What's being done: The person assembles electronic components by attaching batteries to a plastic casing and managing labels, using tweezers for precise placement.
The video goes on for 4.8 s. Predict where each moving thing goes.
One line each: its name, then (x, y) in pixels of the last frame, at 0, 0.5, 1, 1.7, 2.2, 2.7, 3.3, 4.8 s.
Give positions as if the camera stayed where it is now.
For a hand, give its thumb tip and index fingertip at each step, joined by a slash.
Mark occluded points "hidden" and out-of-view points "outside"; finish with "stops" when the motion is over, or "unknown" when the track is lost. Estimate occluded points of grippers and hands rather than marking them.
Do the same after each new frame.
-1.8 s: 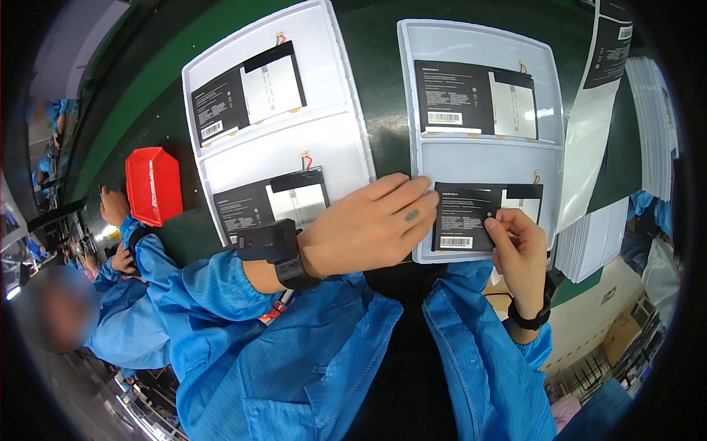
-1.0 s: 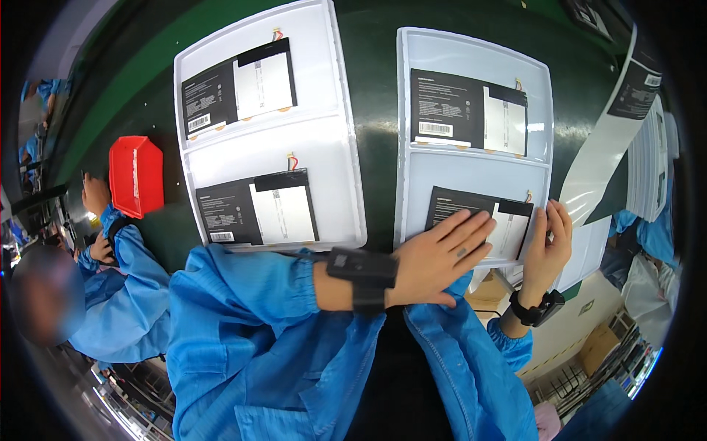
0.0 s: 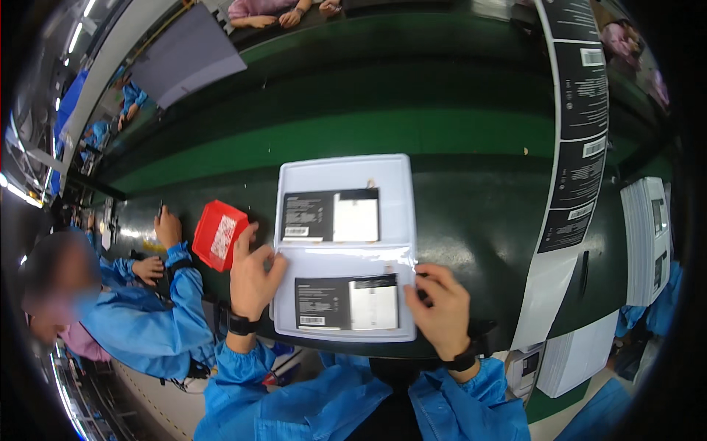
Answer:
white tray with two labelled batteries: (345, 247) (334, 242) (457, 262) (618, 252) (610, 263) (610, 263) (605, 259) (662, 235)
black barcode label: (321, 303) (294, 294) (427, 320) (615, 292) (606, 300) (606, 300) (589, 298) (662, 276)
left hand: (279, 257)/(270, 262) (264, 248)/(270, 224) (377, 270)/(398, 261) (558, 269)/(567, 252) (583, 423)/(591, 412) (501, 440)/(513, 434) (597, 204)/(579, 183) (651, 180)/(641, 171)
right hand: (410, 290)/(416, 281) (542, 254)/(560, 245) (581, 293)/(594, 288) (547, 340)/(566, 330) (441, 340)/(445, 325) (426, 320)/(440, 303) (597, 320)/(595, 323) unknown

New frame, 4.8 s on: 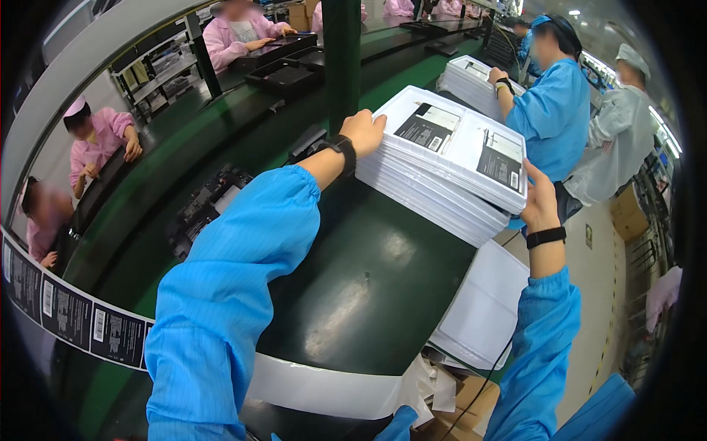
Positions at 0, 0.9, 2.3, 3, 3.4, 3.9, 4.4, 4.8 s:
black barcode label: (498, 168) hidden (493, 182) stops
open tablet casing with battery and circuit board: (210, 209) (210, 209) (172, 273) (186, 240) (213, 351) outside outside outside
left hand: (385, 119)/(372, 123) outside/(196, 435) (175, 263)/(172, 257) (162, 340)/(169, 320) (187, 368)/(186, 348) (169, 425)/(174, 433) (236, 426)/(216, 405) (235, 437)/(228, 434)
right hand: (527, 163)/(519, 161) (218, 354)/(213, 331) (271, 248)/(280, 237) (287, 236)/(276, 231) (279, 250)/(273, 242) (254, 374)/(257, 355) outside outside/(251, 438)

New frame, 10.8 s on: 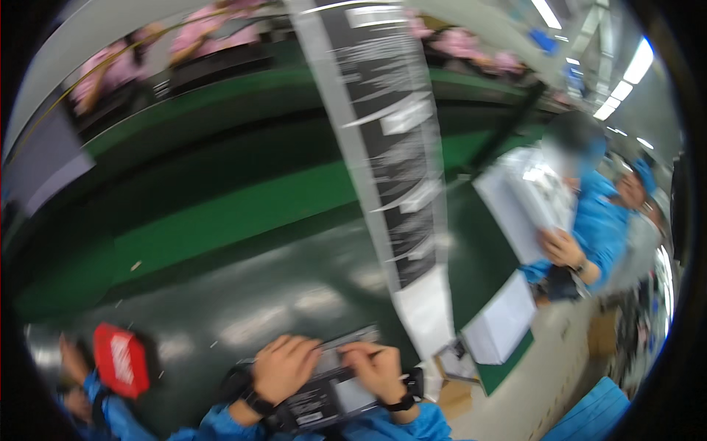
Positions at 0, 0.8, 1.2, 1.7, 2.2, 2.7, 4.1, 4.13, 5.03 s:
black tweezers: hidden (382, 362) (360, 364) (359, 363) (349, 366) (349, 367) (370, 354) (371, 354) (365, 352)
left hand: (320, 353)/(318, 345) (320, 352)/(316, 345) (321, 352)/(319, 343) (313, 356)/(313, 347) (310, 358)/(310, 350) (309, 358)/(309, 350) (295, 363)/(292, 350) (303, 361)/(299, 349) (315, 358)/(311, 351)
right hand: (351, 352)/(344, 349) (362, 363)/(363, 358) (343, 366)/(345, 351) (337, 365)/(344, 350) (329, 368)/(334, 354) (328, 366)/(333, 355) (352, 355)/(352, 345) (351, 355)/(352, 345) (346, 354)/(345, 345)

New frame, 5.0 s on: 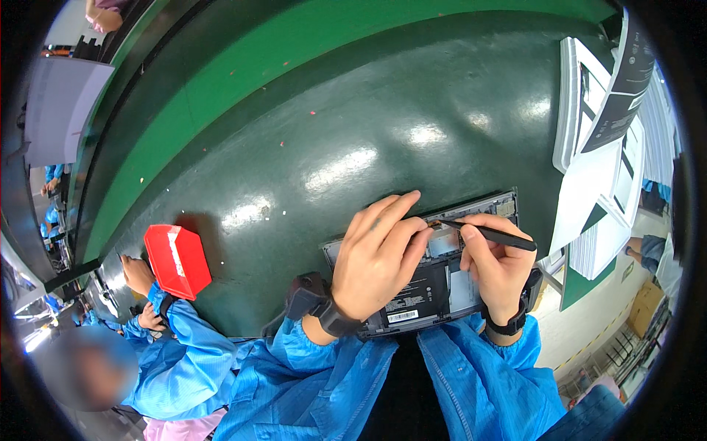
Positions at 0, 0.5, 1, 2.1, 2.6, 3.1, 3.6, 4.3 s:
black tweezers: (490, 234) (485, 235) (486, 235) (479, 240) (465, 248) (483, 237) (499, 379) hidden
open tablet casing with battery and circuit board: (428, 268) (426, 267) (426, 267) (427, 267) (425, 266) (423, 267) (407, 235) (421, 143)
left hand: (421, 234)/(418, 223) (418, 227)/(411, 220) (414, 228)/(410, 221) (403, 250)/(423, 227) (401, 252)/(419, 229) (404, 247)/(418, 228) (414, 321)/(428, 297) (368, 198)/(386, 167)
right hand: (464, 234)/(464, 218) (458, 234)/(460, 217) (459, 234)/(460, 218) (452, 236)/(456, 220) (443, 244)/(447, 226) (453, 235)/(456, 219) (494, 358)/(501, 384) unknown

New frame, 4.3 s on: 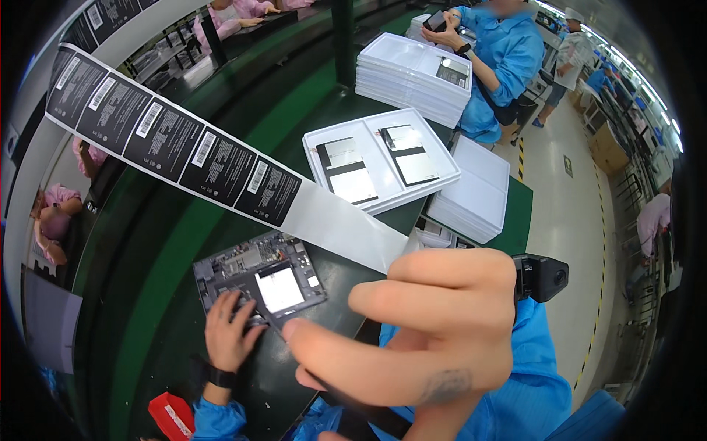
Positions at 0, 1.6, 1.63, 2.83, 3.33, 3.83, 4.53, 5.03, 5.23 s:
black tweezers: (331, 386) (230, 255) (231, 255) (239, 245) (235, 236) (248, 241) (252, 270) stops
open tablet casing with battery and circuit board: (260, 281) (181, 221) (181, 222) (190, 189) (194, 191) (172, 214) stops
white trays with unlabelled silver batteries: (379, 160) (379, 160) (379, 160) (379, 160) (379, 160) (379, 160) (379, 160) (364, 164) (381, 157)
left hand: (259, 329)/(251, 306) (200, 257)/(192, 249) (199, 259)/(191, 251) (225, 184)/(222, 178) (180, 228)/(170, 230) (148, 420)/(50, 320) outside (297, 417)/(182, 415) (245, 391)/(152, 391)
right hand: (310, 347)/(304, 339) (276, 254)/(276, 237) (279, 257)/(277, 241) (277, 251)/(279, 237) (268, 246)/(272, 231) (267, 248)/(269, 236) (272, 246)/(275, 223) (391, 149)/(399, 124) (423, 137)/(425, 121)

